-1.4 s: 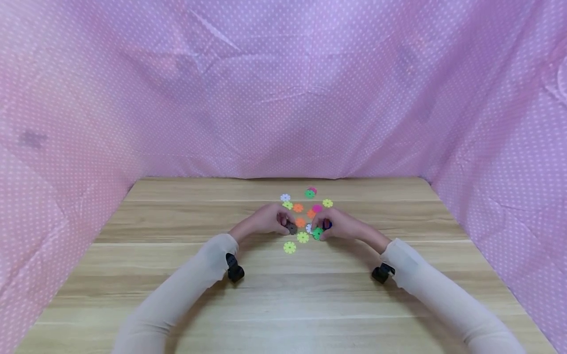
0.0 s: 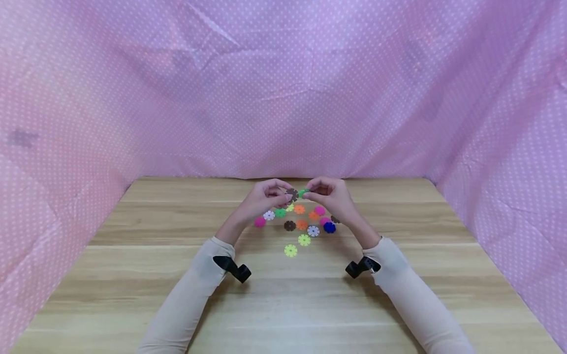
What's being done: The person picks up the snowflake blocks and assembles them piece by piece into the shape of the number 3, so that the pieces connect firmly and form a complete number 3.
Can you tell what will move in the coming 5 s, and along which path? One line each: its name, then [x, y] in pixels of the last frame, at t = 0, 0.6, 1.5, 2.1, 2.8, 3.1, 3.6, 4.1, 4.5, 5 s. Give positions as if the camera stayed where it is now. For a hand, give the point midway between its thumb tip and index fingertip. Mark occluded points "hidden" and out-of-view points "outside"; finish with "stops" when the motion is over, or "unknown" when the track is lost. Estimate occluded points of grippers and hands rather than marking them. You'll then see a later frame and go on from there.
green snowflake block: [302, 193] [301, 193] [300, 197] [299, 198] [294, 195] stops
yellow snowflake block: [305, 240] [305, 240] [305, 240] [305, 240] [305, 240] [305, 240] [303, 239] [306, 220] [305, 195] [303, 195]
right hand: [303, 194] [301, 196] [299, 199] [299, 200] [302, 198] [302, 233] [299, 243] [302, 218] [303, 191] [303, 191]

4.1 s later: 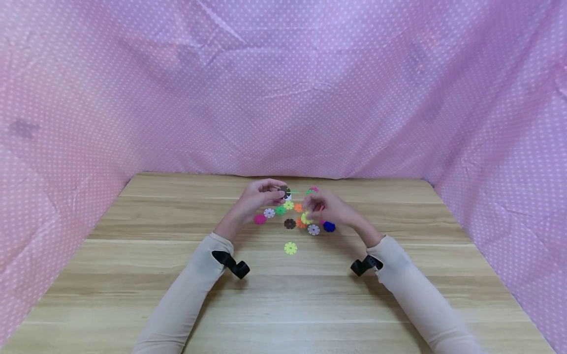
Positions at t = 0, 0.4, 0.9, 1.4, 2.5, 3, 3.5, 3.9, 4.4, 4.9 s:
brown snowflake block: [285, 192] [286, 193] [285, 194] [286, 194] hidden hidden [277, 208] [267, 198] [269, 200] [274, 204]
green snowflake block: [293, 194] [294, 195] [294, 195] [294, 195] [293, 196] [292, 201] [282, 196] [275, 193] [277, 195] hidden
yellow snowflake block: [307, 217] [306, 193] [305, 193] [304, 192] [301, 196] [299, 196] [294, 201] [283, 186] [285, 188] [288, 190]
right hand: [303, 216] [305, 189] [305, 189] [304, 189] [303, 193] [299, 193] [295, 201] [292, 236] [287, 253] [294, 245]

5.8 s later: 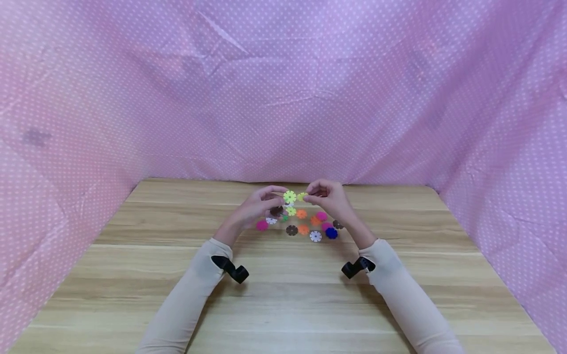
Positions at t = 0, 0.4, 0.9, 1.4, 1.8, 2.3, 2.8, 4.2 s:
yellow snowflake block: [290, 197] [290, 196] [292, 196] [288, 194] [287, 193] [289, 193] [284, 194] [280, 189]
yellow snowflake block: [302, 197] [301, 196] [301, 195] [298, 196] [296, 196] [297, 196] [294, 200] [290, 195]
white snowflake block: [315, 236] [315, 236] [315, 236] [315, 236] [315, 236] [315, 236] [315, 236] [307, 203]
right hand: [303, 197] [304, 196] [303, 195] [300, 197] [298, 198] [299, 198] [298, 207] [306, 202]

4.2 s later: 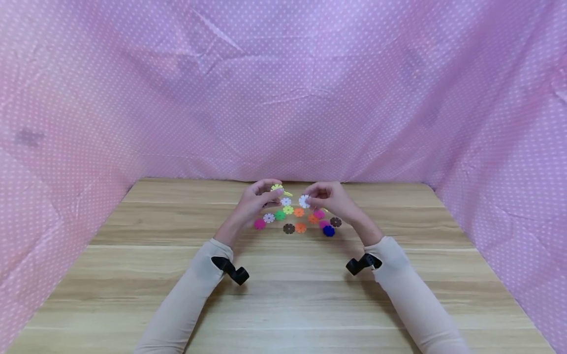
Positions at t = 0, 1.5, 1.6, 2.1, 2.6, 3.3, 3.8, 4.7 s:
brown snowflake block: hidden hidden hidden hidden [269, 208] [267, 217] stops
yellow snowflake block: [276, 188] [279, 191] [279, 191] [280, 189] [281, 191] [277, 201] [274, 208] [274, 207]
yellow snowflake block: [287, 194] [290, 196] [289, 196] [290, 193] [292, 194] [287, 200] [284, 205] [284, 206]
white snowflake block: [304, 202] [299, 196] [298, 196] [299, 196] [300, 193] [296, 199] [293, 199] [291, 199]
left hand: [279, 188] [281, 192] [282, 192] [283, 190] [283, 191] [289, 196] [286, 197] [285, 199]
right hand: [303, 200] [299, 194] [299, 194] [300, 195] [300, 191] [297, 196] [315, 219] [326, 234]

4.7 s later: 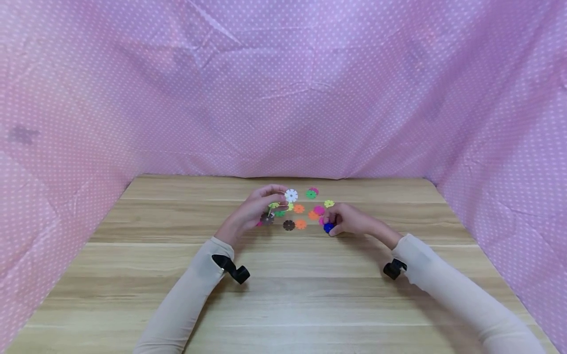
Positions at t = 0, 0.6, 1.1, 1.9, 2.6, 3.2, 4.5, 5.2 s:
brown snowflake block: [266, 217] [267, 218] [269, 219] [271, 222] [281, 236] [281, 237] [270, 232] [264, 231]
green snowflake block: [270, 211] [271, 213] [272, 214] [272, 215] [279, 227] [279, 228] [269, 224] [265, 223]
yellow snowflake block: [274, 205] [276, 207] [275, 207] [274, 206] [276, 217] [276, 217] [271, 215] [268, 214]
blue snowflake block: [329, 227] [326, 228] [327, 228] [300, 196] [297, 200] [298, 199] [294, 199] [287, 196]
right hand: [327, 231] [324, 231] [325, 227] [301, 196] [298, 201] [298, 201] [293, 201] [323, 214]

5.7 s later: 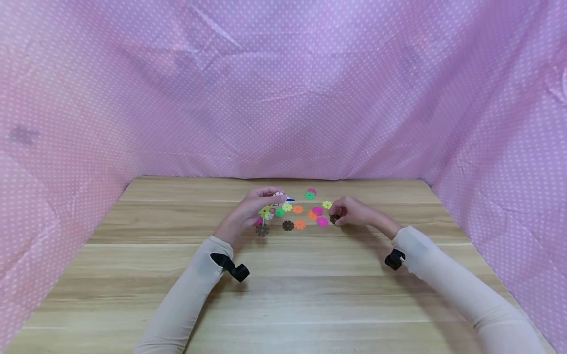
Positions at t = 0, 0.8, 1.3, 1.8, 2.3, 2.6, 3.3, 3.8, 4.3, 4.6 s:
brown snowflake block: [262, 229] [262, 227] [261, 226] [264, 227] [262, 224] [263, 224] [270, 225] [281, 236] [275, 240] [275, 240]
green snowflake block: [264, 221] [263, 219] [262, 219] hidden hidden hidden [269, 218] [277, 229] [272, 232] [271, 232]
brown snowflake block: [334, 218] [323, 209] [300, 191] [297, 192] [295, 195] [295, 196] [296, 193] [295, 196] [292, 200] [291, 201]
right hand: [333, 222] [320, 208] [300, 191] [296, 192] [294, 194] [295, 196] [296, 192] [295, 194] [296, 205] [297, 220]

